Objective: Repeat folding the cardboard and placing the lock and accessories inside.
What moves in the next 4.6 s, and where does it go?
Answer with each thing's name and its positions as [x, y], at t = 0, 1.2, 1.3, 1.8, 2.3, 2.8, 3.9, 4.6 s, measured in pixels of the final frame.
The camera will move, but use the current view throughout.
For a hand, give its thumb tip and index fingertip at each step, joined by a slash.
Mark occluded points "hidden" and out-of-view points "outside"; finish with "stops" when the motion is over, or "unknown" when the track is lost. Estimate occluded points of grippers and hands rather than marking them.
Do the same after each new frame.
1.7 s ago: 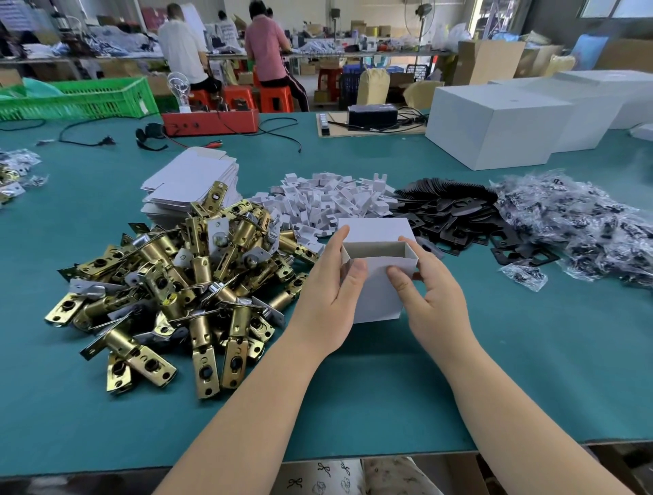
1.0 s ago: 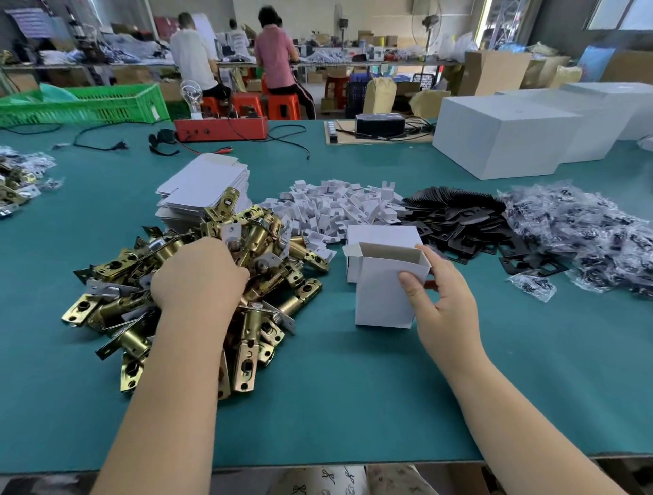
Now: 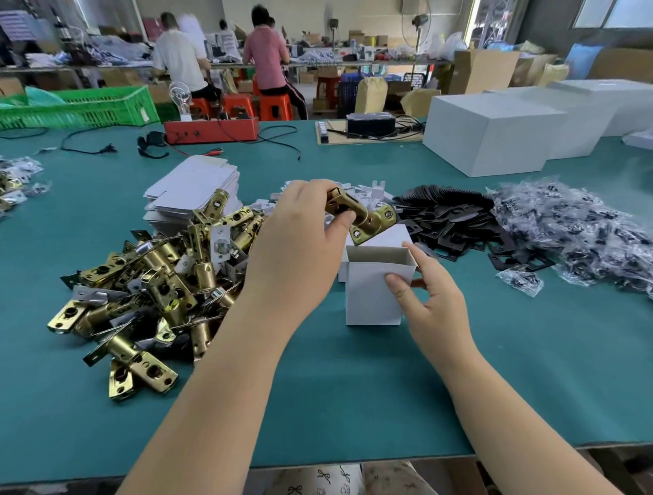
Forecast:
brass door latch: [359, 214] hidden hidden hidden [366, 266] [367, 267] hidden hidden
small white plastic insert: hidden hidden hidden hidden hidden hidden [399, 247] [392, 263]
left hand: [346, 205]/[340, 188] [370, 284]/[344, 240] [372, 296]/[350, 248] [373, 296]/[356, 259] [370, 295]/[357, 258] [369, 297]/[358, 260] [374, 301]/[358, 247] [373, 301]/[363, 244]
right hand: [387, 276]/[400, 239] [382, 274]/[396, 240] [388, 273]/[399, 240] [411, 261]/[395, 244] [399, 209]/[389, 212] [370, 211]/[368, 221] [399, 238]/[393, 241] [383, 246]/[380, 252]

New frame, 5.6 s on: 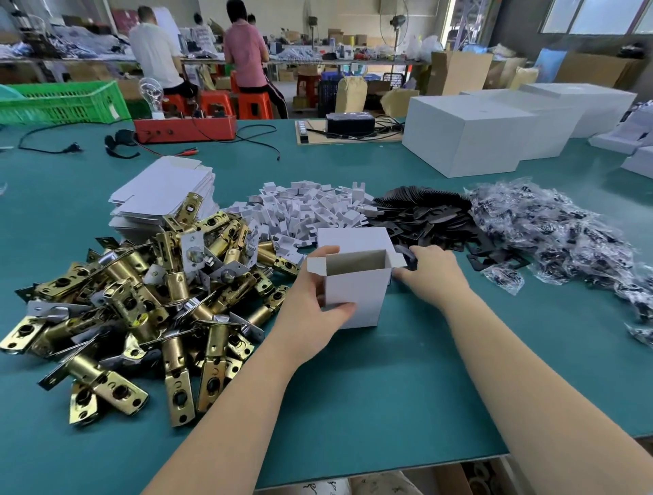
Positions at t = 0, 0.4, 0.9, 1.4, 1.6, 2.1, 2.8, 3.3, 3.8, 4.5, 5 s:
small white cardboard box: [356, 290] [355, 288] [356, 288] [357, 288] [357, 288] [357, 289] [354, 289] [369, 290] [372, 294] [368, 293] [366, 293]
black strike plate: [406, 256] [412, 246] [426, 252] [389, 226] [360, 246] [346, 257] hidden hidden hidden hidden hidden
small clear bag of screws: [503, 278] [503, 278] [503, 278] [503, 278] [503, 278] [503, 278] [503, 278] [496, 269] [470, 248] [379, 260] hidden
left hand: [349, 305]/[339, 251] [349, 300]/[334, 238] [349, 300]/[327, 237] [348, 299]/[328, 236] [348, 303]/[332, 254] [348, 301]/[330, 259] [351, 298]/[331, 237] [362, 302]/[348, 245] [363, 309]/[359, 252] [363, 306]/[351, 269] [367, 304]/[356, 245]
right hand: [397, 267]/[410, 260] [415, 254]/[416, 240] [421, 249]/[420, 242] [386, 199]/[376, 191] [345, 231]/[355, 221] [334, 238]/[331, 245] [350, 254]/[359, 277] [495, 280]/[509, 276] [471, 251]/[463, 260] [380, 248]/[370, 245] [372, 258]/[398, 298]

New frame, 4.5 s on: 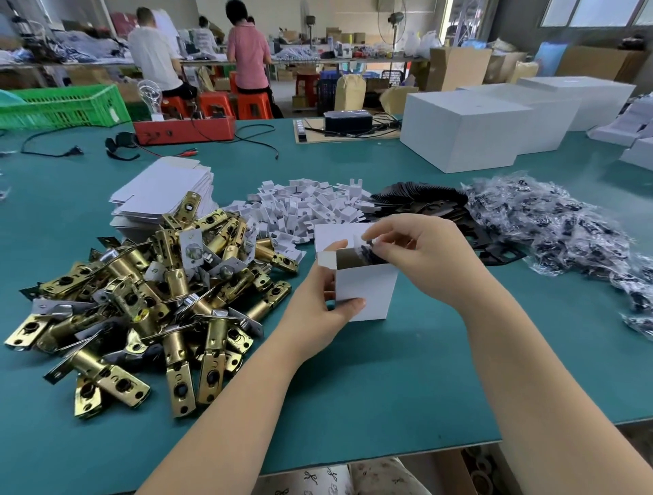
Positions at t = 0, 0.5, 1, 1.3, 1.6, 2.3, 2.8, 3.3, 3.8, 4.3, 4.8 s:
small white cardboard box: [364, 286] [362, 285] [363, 285] [364, 282] [364, 282] [363, 281] [362, 280] [363, 281] [361, 281] [362, 276] [342, 261]
left hand: [359, 299]/[347, 263] [363, 297]/[351, 239] [353, 280]/[328, 246] [347, 276]/[328, 232] [345, 276]/[341, 232] [351, 247]/[354, 235] [363, 246]/[357, 232] [349, 246]/[360, 232] [346, 259]/[355, 243] [358, 275]/[359, 242] [333, 258]/[303, 236]
right hand: [374, 241]/[363, 238] [365, 251]/[393, 290] [352, 249]/[368, 274] [401, 247]/[407, 233] [403, 250]/[403, 228] [386, 247]/[376, 237] [373, 257]/[375, 236] [379, 246]/[370, 236] [368, 263]/[376, 236] [361, 276]/[389, 235] [367, 272]/[394, 247]

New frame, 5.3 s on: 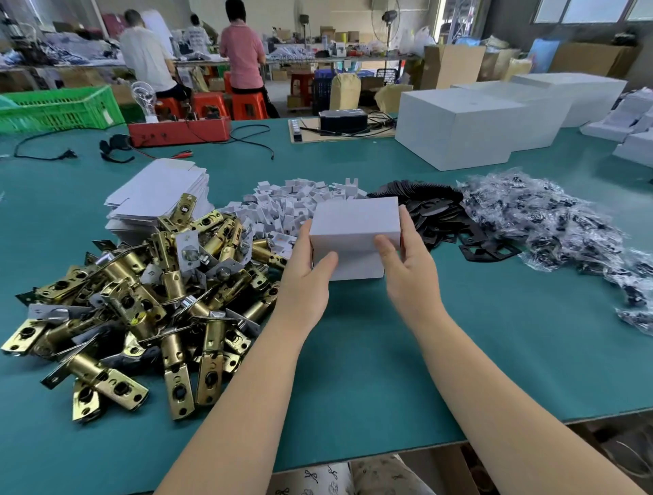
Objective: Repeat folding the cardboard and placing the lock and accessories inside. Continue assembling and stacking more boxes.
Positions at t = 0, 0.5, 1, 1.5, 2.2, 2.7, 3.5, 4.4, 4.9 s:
white folding carton blank: [157, 186] [157, 186] [157, 186] [157, 186] [157, 186] [157, 186] [157, 186] [157, 186] [158, 170]
left hand: [331, 253]/[316, 214] [326, 262]/[318, 223] [336, 268]/[322, 224] [342, 267]/[334, 230] [308, 254]/[317, 245] [308, 262]/[317, 253] [308, 262]/[310, 265] [169, 205]/[162, 208] [162, 198]/[159, 203]
right hand: [376, 237]/[397, 203] [384, 249]/[386, 227] [373, 269]/[380, 226] [366, 273]/[370, 225] [368, 275]/[378, 224] [367, 273]/[375, 236] [365, 278]/[370, 237] [378, 270]/[375, 244] [379, 271]/[378, 244]

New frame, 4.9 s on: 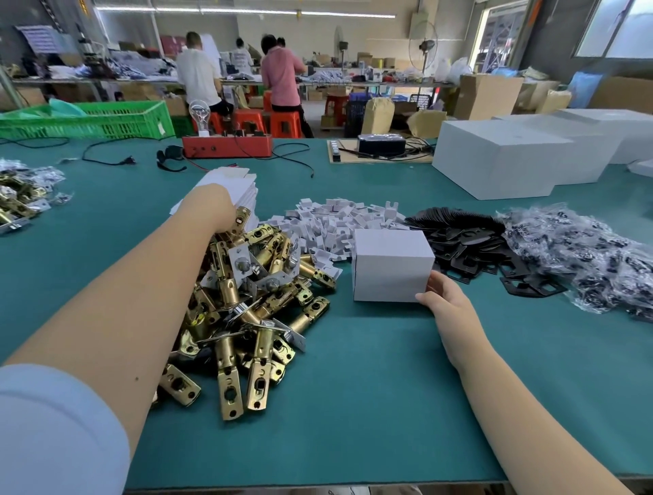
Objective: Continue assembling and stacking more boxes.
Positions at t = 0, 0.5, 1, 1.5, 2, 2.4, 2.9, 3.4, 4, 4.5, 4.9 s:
white folding carton blank: [222, 185] [327, 199] [323, 199] [350, 204] [357, 210] [361, 212] [400, 227] [411, 264] [409, 262] [399, 250] [415, 258]
left hand: [220, 209]/[217, 213] [279, 197]/[289, 183] [281, 260]/[279, 238] [335, 269]/[346, 274] [335, 273]/[343, 275] [337, 273]/[345, 283] [343, 270]/[358, 286] [390, 288]/[385, 271] [402, 318]/[368, 268] [399, 303]/[387, 271] [401, 315]/[403, 276]
right hand: [418, 296]/[418, 269] [428, 288]/[446, 259] [422, 290]/[411, 286] [411, 291]/[419, 246] [416, 294]/[424, 249] [414, 294]/[427, 249] [445, 272]/[433, 261] [415, 287]/[421, 264] [405, 300]/[418, 263] [430, 271]/[403, 270] [451, 265]/[418, 262]

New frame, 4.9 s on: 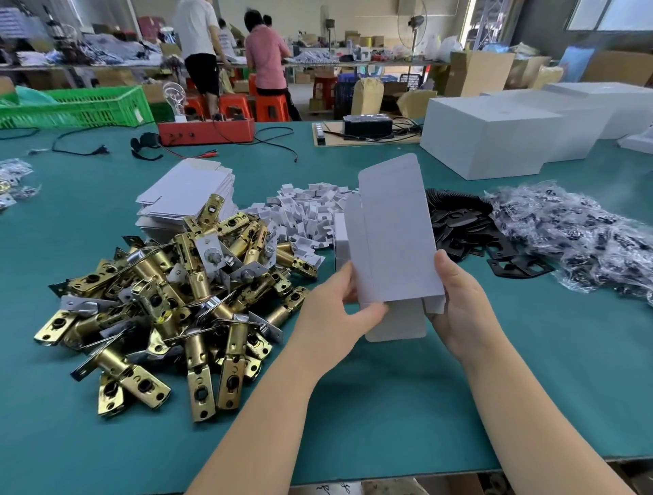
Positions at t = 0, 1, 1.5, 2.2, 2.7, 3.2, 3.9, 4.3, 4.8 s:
white folding carton blank: [394, 243] [392, 290] [388, 307] [365, 264] [363, 263] [393, 257] [370, 254] [373, 257] [390, 233]
left hand: [383, 303]/[383, 262] [369, 289]/[379, 308] [358, 272]/[371, 296] [357, 263]/[366, 267] [346, 257]/[358, 259] [391, 300]/[375, 236] [363, 272]/[352, 235] [375, 294]/[356, 234] [360, 278]/[362, 252]
right hand: [433, 248]/[399, 247] [409, 261]/[397, 272] [415, 262]/[424, 302] [381, 283]/[399, 254] [392, 272]/[379, 258] [420, 260]/[409, 236] [401, 284]/[394, 245] [388, 285]/[399, 242] [394, 282]/[402, 242]

